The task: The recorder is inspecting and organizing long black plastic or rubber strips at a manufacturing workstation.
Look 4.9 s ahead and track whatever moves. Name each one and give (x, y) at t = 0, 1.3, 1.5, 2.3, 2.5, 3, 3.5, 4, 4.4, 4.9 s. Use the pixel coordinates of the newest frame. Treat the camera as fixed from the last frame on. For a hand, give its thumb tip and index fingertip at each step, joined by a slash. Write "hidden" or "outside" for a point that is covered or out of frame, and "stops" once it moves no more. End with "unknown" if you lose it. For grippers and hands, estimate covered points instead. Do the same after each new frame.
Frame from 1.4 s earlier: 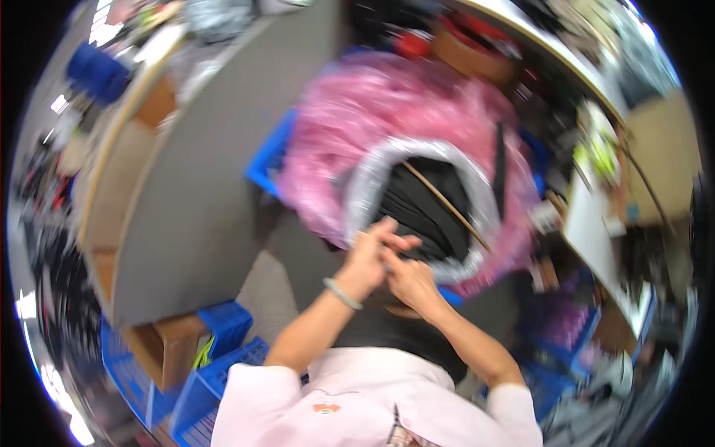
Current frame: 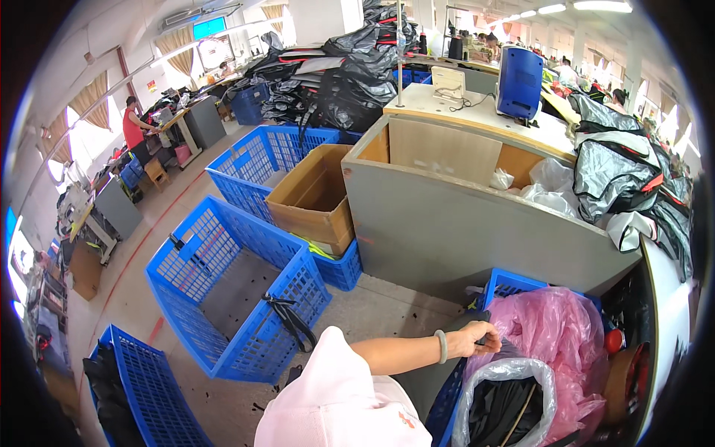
wooden stick: (517, 418) (483, 392) (484, 392) (505, 365) (491, 386) (489, 394) (504, 379) (481, 380) (514, 423) (508, 429)
short black fabric sleeve: (481, 339) (499, 328) (501, 328) (521, 352) (526, 338) (531, 337) (533, 362) (512, 332) (514, 396) (496, 423)
left hand: (497, 333)/(496, 337) (514, 303)/(504, 323) (517, 310)/(507, 328) (531, 368)/(513, 378) (537, 344)/(521, 358) (536, 357)/(521, 360) (533, 352)/(526, 379) (510, 326)/(512, 345) (505, 397)/(504, 393) (498, 422)/(484, 431)
right hand: (488, 446)/(499, 446) outside outside/(476, 446) (474, 420)/(479, 415) (465, 436)/(468, 431) (468, 441)/(474, 435) (470, 421)/(464, 413) (459, 432)/(452, 432) (500, 446)/outside (515, 420)/(508, 422)

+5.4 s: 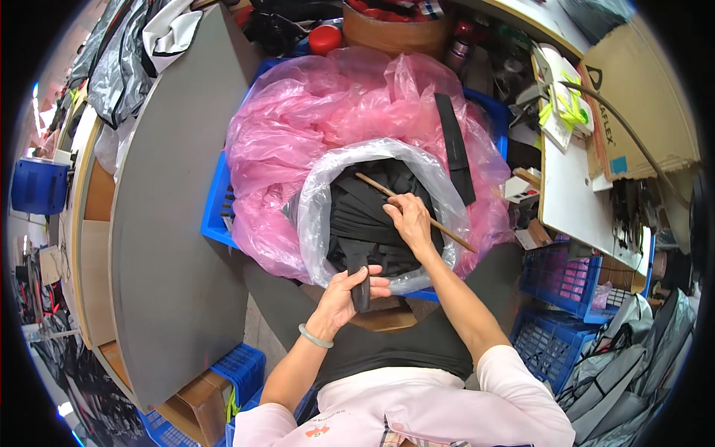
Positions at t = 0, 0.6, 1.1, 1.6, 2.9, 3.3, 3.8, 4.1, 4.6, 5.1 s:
short black fabric sleeve: (359, 279) (327, 230) (338, 271) (339, 274) (315, 274) (319, 269) (304, 271) (311, 270) (337, 314) (386, 328)
long black strip: hidden (413, 254) (396, 253) (381, 252) (364, 291) (360, 293) (351, 306) (361, 310) (379, 334) (394, 328)
left hand: (365, 269)/(378, 272) (329, 215)/(341, 204) (335, 260)/(353, 242) (334, 257)/(358, 246) (335, 265)/(322, 256) (337, 255)/(327, 243) (322, 256)/(323, 243) (340, 269)/(347, 259) (370, 306)/(375, 310) (417, 331)/(412, 325)
right hand: (387, 210)/(392, 204) (399, 234)/(395, 227) (368, 258)/(378, 247) (370, 264)/(388, 249) (362, 305)/(363, 295) (359, 303)/(347, 286) (350, 316)/(338, 291) (357, 321)/(345, 297) (369, 333)/(371, 322) (431, 350)/(432, 324)

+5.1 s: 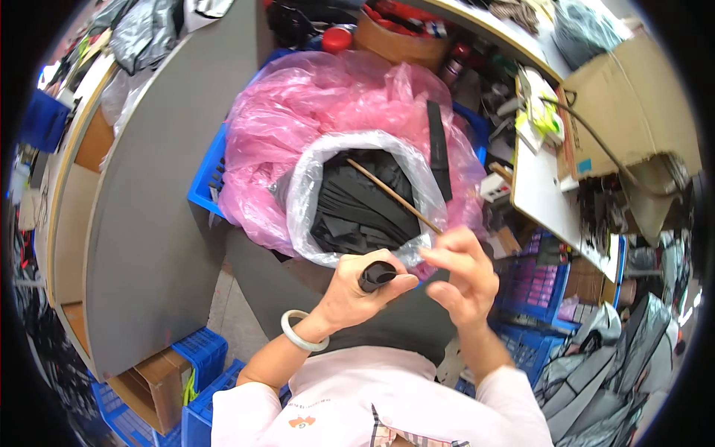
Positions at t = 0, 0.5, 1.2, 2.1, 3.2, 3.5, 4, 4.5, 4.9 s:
short black fabric sleeve: (377, 277) (367, 341) (367, 290) (379, 256) hidden hidden hidden hidden hidden
long black strip: (384, 277) (388, 320) (373, 263) (381, 232) hidden hidden hidden hidden hidden
short black fabric sleeve: hidden hidden hidden hidden hidden (337, 239) (355, 239) (376, 233) (395, 235)
left hand: (407, 282)/(402, 276) (356, 366)/(362, 383) (386, 285)/(395, 310) (392, 259)/(404, 269) (320, 236)/(321, 238) (327, 236)/(327, 240) (346, 238)/(354, 240) (369, 231)/(368, 230) (397, 252)/(384, 226)
right hand: (424, 290)/(429, 256) (394, 313)/(394, 303) (369, 265)/(366, 266) (382, 239)/(403, 247) (364, 213)/(366, 207) (336, 245)/(338, 232) (372, 257)/(371, 238) (400, 249)/(402, 233) (412, 242)/(410, 235)

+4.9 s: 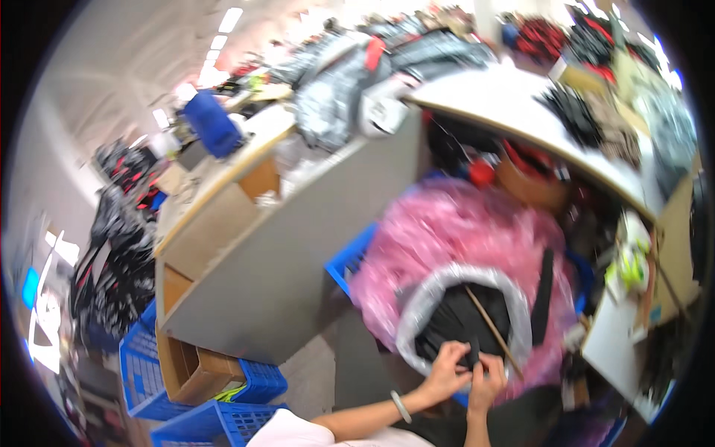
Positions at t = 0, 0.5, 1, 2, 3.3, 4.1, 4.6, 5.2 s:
short black fabric sleeve: (470, 355) (456, 357) (453, 348) (460, 335) (445, 352) (440, 363) (442, 358) (449, 347)
left hand: (466, 369)/(464, 345) (450, 355)/(453, 347) (449, 340)/(450, 338) (458, 339)/(455, 341) (441, 343)/(435, 354) (434, 362)/(427, 369) (434, 360)/(443, 354) (439, 350)/(442, 357)
right hand: (481, 364)/(482, 358) (457, 358)/(459, 353) (457, 344)/(457, 351) (468, 341)/(477, 334) (455, 359)/(462, 340) (456, 371)/(455, 348) (450, 369)/(457, 354) (453, 360)/(461, 353)

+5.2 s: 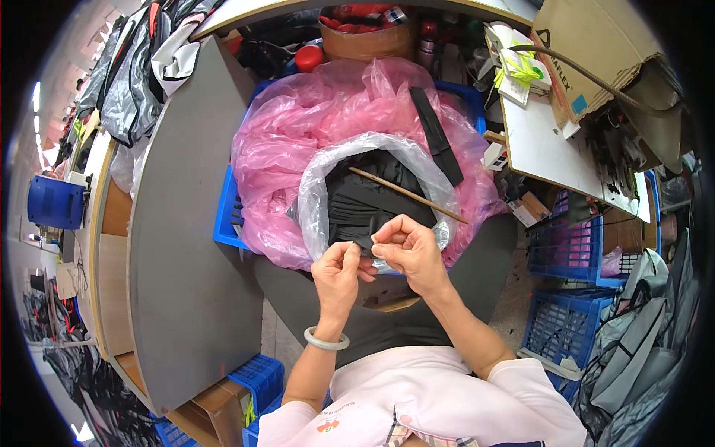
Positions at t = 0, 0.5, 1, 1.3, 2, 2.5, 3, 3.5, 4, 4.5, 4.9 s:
short black fabric sleeve: (366, 237) (379, 227) (366, 234) (368, 235) (360, 227) (358, 230) (380, 239) (383, 224) (387, 251) (374, 247) (369, 239)
left hand: (359, 245)/(368, 251) (357, 243)/(370, 243) (351, 256)/(358, 252) (348, 249)/(353, 248) (339, 236)/(347, 230) (340, 205)/(359, 195) (372, 212)/(384, 225) (348, 195)/(371, 201) (382, 216)/(393, 204) (383, 230)/(385, 251) (389, 225)/(402, 241)
right hand: (378, 248)/(383, 237) (402, 226)/(404, 211) (396, 232)/(400, 219) (393, 234)/(397, 222) (378, 229)/(383, 226) (366, 248)/(361, 243) (387, 239)/(374, 273) (387, 246)/(383, 242) (386, 262)/(377, 256) (382, 256)/(376, 265) (377, 256)/(376, 257)

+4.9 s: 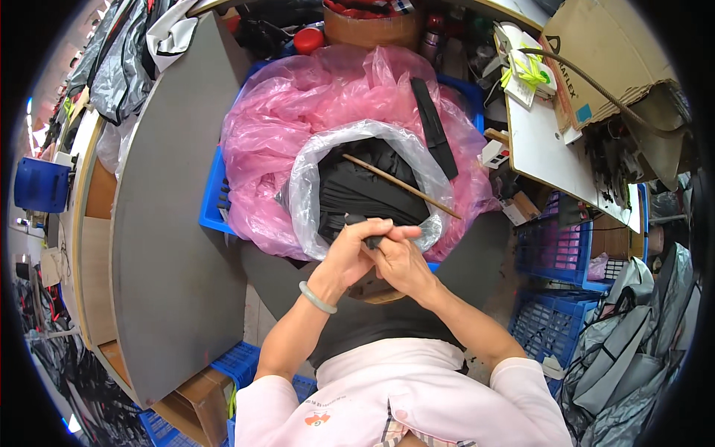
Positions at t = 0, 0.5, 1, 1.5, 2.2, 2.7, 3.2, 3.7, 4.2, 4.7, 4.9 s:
wooden stick: (402, 186) (402, 186) (402, 186) (402, 186) (394, 186) (357, 235) (341, 246) (331, 228) (304, 210) (310, 219) (335, 243)
short black fabric sleeve: (364, 231) (363, 228) (346, 236) (334, 232) (305, 211) (273, 208) (254, 215) (285, 218) (282, 213) (288, 226) (250, 224)
left hand: (387, 218)/(400, 234) (356, 200)/(366, 216) (348, 211)/(355, 223) (337, 206)/(336, 226) (289, 191)/(301, 203) (279, 188)/(290, 207) (279, 194)/(291, 218) (276, 193)/(294, 210) (294, 203)/(310, 226) (288, 203)/(313, 220) (243, 203)/(271, 223)
right hand: (372, 249)/(370, 250) (373, 238)/(371, 235) (372, 260)/(359, 251) (358, 261)/(355, 253) (431, 213)/(436, 207) (421, 268)/(415, 251) (403, 270)/(394, 258) (390, 271)/(383, 262) (364, 272)/(354, 258) (380, 269)/(370, 254) (403, 277)/(392, 262)

